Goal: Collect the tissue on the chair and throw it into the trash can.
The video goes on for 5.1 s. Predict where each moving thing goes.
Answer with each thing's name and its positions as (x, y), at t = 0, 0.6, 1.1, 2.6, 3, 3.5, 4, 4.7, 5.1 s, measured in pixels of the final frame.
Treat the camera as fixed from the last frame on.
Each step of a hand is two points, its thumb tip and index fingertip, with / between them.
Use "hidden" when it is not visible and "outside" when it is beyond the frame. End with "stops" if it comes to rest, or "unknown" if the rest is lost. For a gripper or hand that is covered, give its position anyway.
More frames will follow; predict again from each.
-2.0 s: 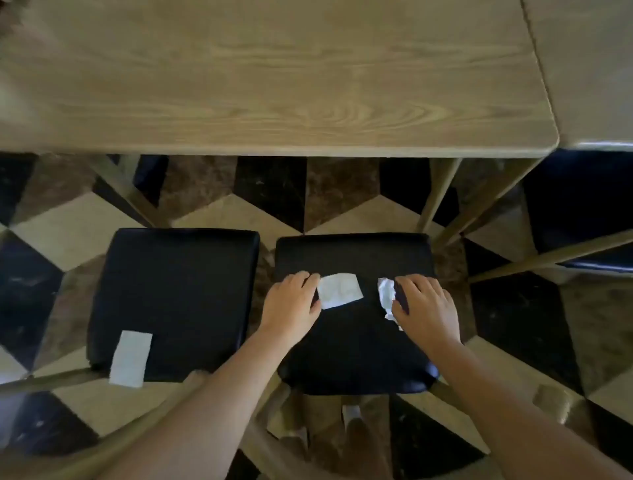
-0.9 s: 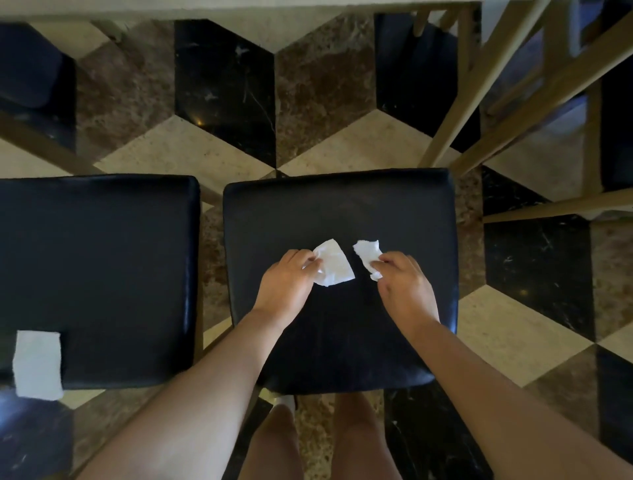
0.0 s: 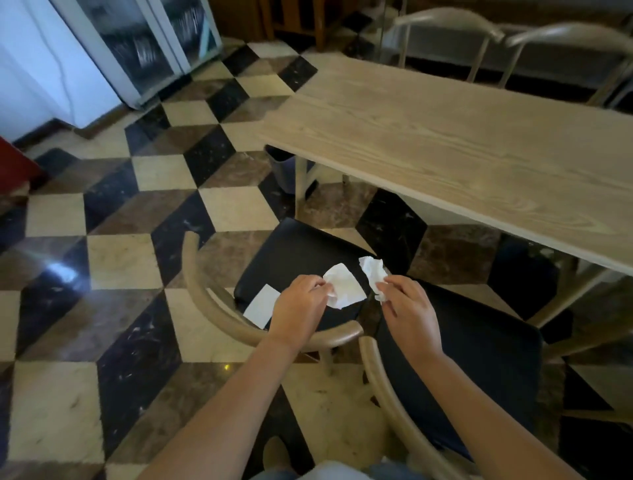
folded white tissue: (343, 286) (213, 268) (206, 228) (208, 201) (218, 237) (217, 232) (177, 189) (81, 151) (101, 132)
crumpled white tissue: (373, 274) (236, 256) (212, 201) (219, 204) (226, 239) (225, 234) (188, 190) (96, 153) (114, 134)
flat white tissue: (261, 306) (261, 306) (261, 306) (261, 306) (265, 306) (258, 279) (208, 190) (107, 145) (118, 130)
left hand: (324, 305)/(329, 295) (196, 277)/(205, 268) (208, 215)/(211, 224) (209, 203)/(212, 201) (219, 240)/(219, 240) (217, 236)/(219, 234) (178, 191)/(180, 192) (82, 156)/(86, 157) (100, 135)/(106, 136)
right hand: (387, 304)/(381, 285) (247, 285)/(242, 269) (215, 217)/(215, 208) (244, 275)/(249, 261) (259, 325)/(261, 306) (263, 289)/(260, 281) (215, 191)/(212, 189) (108, 138)/(110, 138) (120, 124)/(119, 126)

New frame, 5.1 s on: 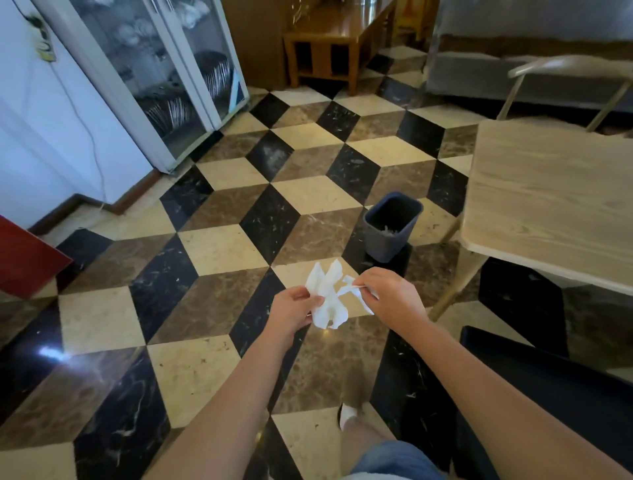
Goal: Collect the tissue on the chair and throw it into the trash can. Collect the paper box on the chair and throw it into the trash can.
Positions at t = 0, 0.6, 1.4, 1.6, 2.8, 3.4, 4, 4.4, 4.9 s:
folded white tissue: (320, 295) (344, 197) (382, 166) (384, 186) hidden hidden hidden hidden hidden
crumpled white tissue: (333, 292) (353, 196) (388, 168) (389, 188) hidden hidden hidden hidden hidden
flat white tissue: (355, 293) (376, 196) (400, 176) (399, 194) hidden hidden hidden hidden hidden
left hand: (320, 301)/(319, 294) (345, 198)/(342, 196) (381, 170)/(381, 165) (383, 189)/(383, 187) (379, 103)/(375, 106) (344, 64)/(342, 63) (374, 47)/(372, 49) (414, 23)/(415, 21) outside
right hand: (364, 286)/(355, 286) (381, 195)/(376, 194) (405, 172)/(402, 175) (403, 190)/(401, 194) (394, 102)/(395, 103) (359, 66)/(363, 65) (385, 44)/(389, 44) (427, 22)/(431, 22) outside

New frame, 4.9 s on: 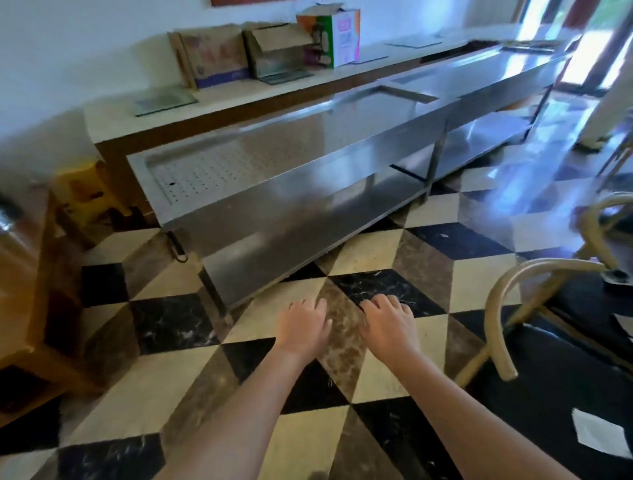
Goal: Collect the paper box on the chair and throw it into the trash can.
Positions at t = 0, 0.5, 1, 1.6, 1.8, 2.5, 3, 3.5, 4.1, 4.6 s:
cardboard piece with a hole: hidden hidden (626, 270) (626, 270) (626, 270) (626, 270) (626, 270) (626, 270) (614, 279) outside
flattened brown paper box: (625, 325) (625, 325) (625, 325) (625, 325) (625, 325) (625, 325) (625, 325) (625, 325) outside outside
left hand: (332, 315)/(323, 307) (390, 232)/(385, 225) (447, 186)/(444, 183) (512, 155)/(511, 154) (539, 159)/(540, 157) outside outside outside (624, 284)/(628, 297) outside
right hand: (358, 316)/(361, 304) (407, 237)/(409, 233) (462, 191)/(465, 192) (523, 164)/(531, 166) (551, 167)/(558, 167) outside outside outside outside outside

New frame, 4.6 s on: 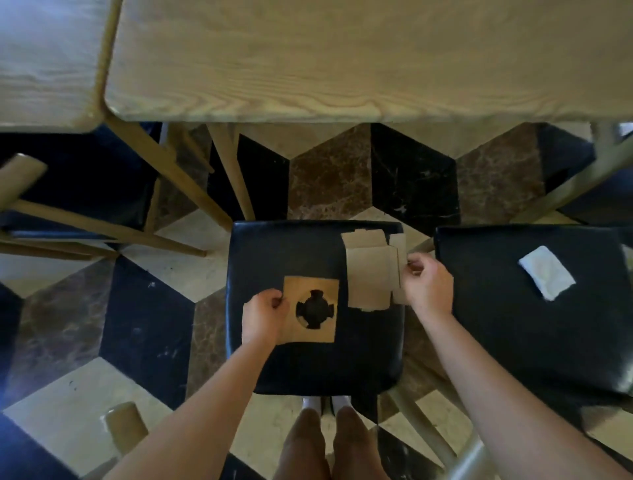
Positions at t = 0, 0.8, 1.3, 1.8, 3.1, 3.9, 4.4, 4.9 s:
white paper napkin: (547, 272) (547, 272) (547, 272) hidden (549, 274) outside outside outside
cardboard piece with a hole: (310, 310) (330, 391) (432, 466) hidden hidden hidden hidden hidden
flattened brown paper box: (374, 269) (395, 357) (520, 422) outside (556, 306) outside outside outside
left hand: (285, 298)/(288, 298) (318, 310)/(331, 305) (432, 378)/(436, 346) outside (520, 313)/(518, 308) outside outside outside
right hand: (405, 264)/(405, 254) (458, 309)/(452, 300) (591, 368)/(606, 356) outside (566, 291)/(557, 283) outside outside outside

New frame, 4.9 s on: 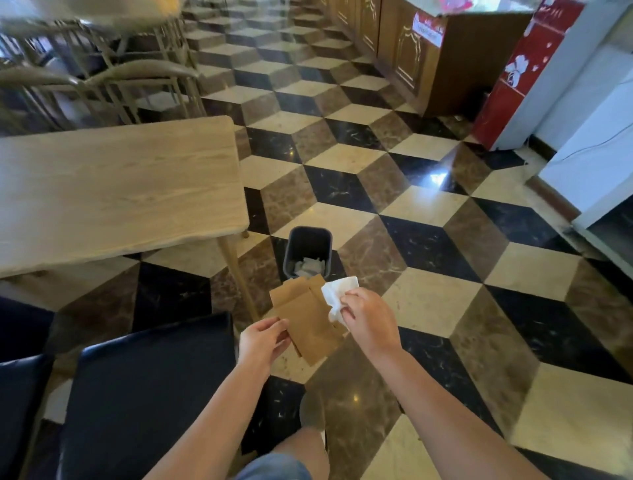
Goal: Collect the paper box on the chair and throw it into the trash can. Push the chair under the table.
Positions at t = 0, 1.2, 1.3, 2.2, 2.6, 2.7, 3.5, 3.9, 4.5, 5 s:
white paper napkin: (338, 295) (323, 230) (321, 236) (314, 213) hidden hidden hidden hidden hidden hidden
flattened brown paper box: (308, 318) (311, 235) (308, 241) (307, 223) hidden hidden hidden hidden hidden hidden
left hand: (286, 321)/(283, 318) (297, 243)/(299, 241) (295, 248)/(297, 245) (301, 233)/(296, 234) (295, 212)/(288, 214) (288, 212)/(281, 216) (184, 467)/(126, 475) outside outside outside
right hand: (345, 304)/(344, 299) (325, 233)/(323, 233) (322, 237)/(322, 238) (317, 221)/(319, 221) (308, 208)/(310, 207) (302, 212)/(303, 209) (199, 429)/(166, 401) outside outside outside

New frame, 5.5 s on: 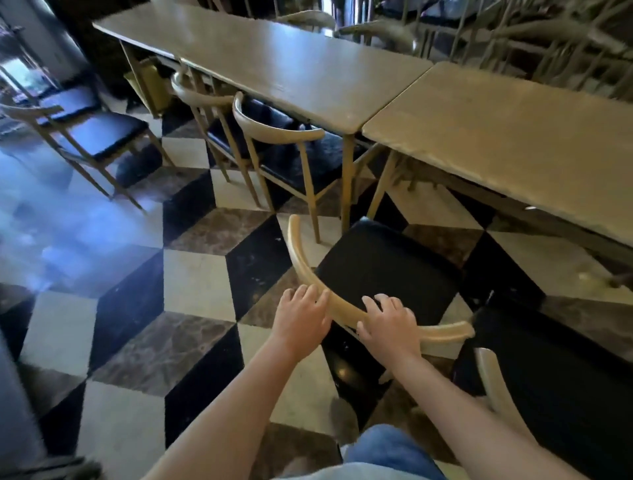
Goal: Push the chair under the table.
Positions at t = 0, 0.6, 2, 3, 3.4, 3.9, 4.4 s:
wooden chair with black seat: (384, 277) (375, 289) (411, 236) (420, 222) (422, 215) stops
left hand: (331, 310)/(329, 286) (319, 296)/(328, 282) (382, 205)/(386, 200) (400, 185)/(405, 178) (407, 185)/(406, 182) (418, 242)/(418, 233) (527, 383)/(530, 356)
right hand: (358, 323)/(366, 297) (341, 309)/(358, 304) (408, 221)/(421, 220) (429, 193)/(441, 190) (437, 189)/(447, 188) (438, 263)/(449, 262) (549, 397)/(563, 385)

